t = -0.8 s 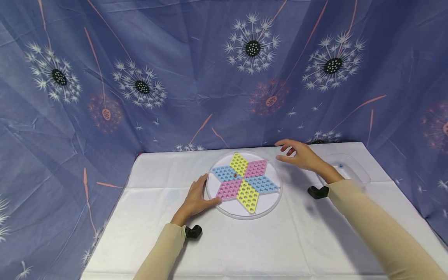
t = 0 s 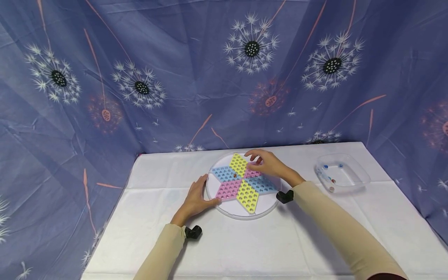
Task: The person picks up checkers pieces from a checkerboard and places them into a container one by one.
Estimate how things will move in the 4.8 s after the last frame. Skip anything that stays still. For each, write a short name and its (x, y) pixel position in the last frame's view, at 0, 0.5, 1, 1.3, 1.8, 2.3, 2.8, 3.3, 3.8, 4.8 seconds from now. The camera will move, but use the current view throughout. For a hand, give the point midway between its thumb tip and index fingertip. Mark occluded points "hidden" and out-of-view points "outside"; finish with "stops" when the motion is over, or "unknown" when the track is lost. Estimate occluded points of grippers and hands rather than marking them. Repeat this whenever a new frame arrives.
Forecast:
small dark glass marble: (235, 175) (235, 175) (235, 175) (235, 176) (235, 176) (235, 176) (235, 175) (235, 173) (234, 165) (248, 162)
right hand: (250, 163) (241, 169) (239, 175) (238, 177) (238, 177) (238, 177) (238, 177) (239, 174) (238, 167) (253, 163)

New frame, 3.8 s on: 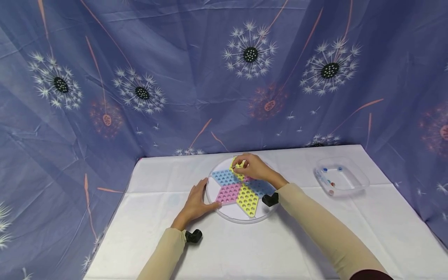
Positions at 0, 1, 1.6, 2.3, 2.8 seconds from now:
small dark glass marble: (234, 169) (248, 165) (290, 160) (328, 161) (328, 168)
right hand: (237, 170) (252, 166) (294, 160) (332, 161) (332, 168)

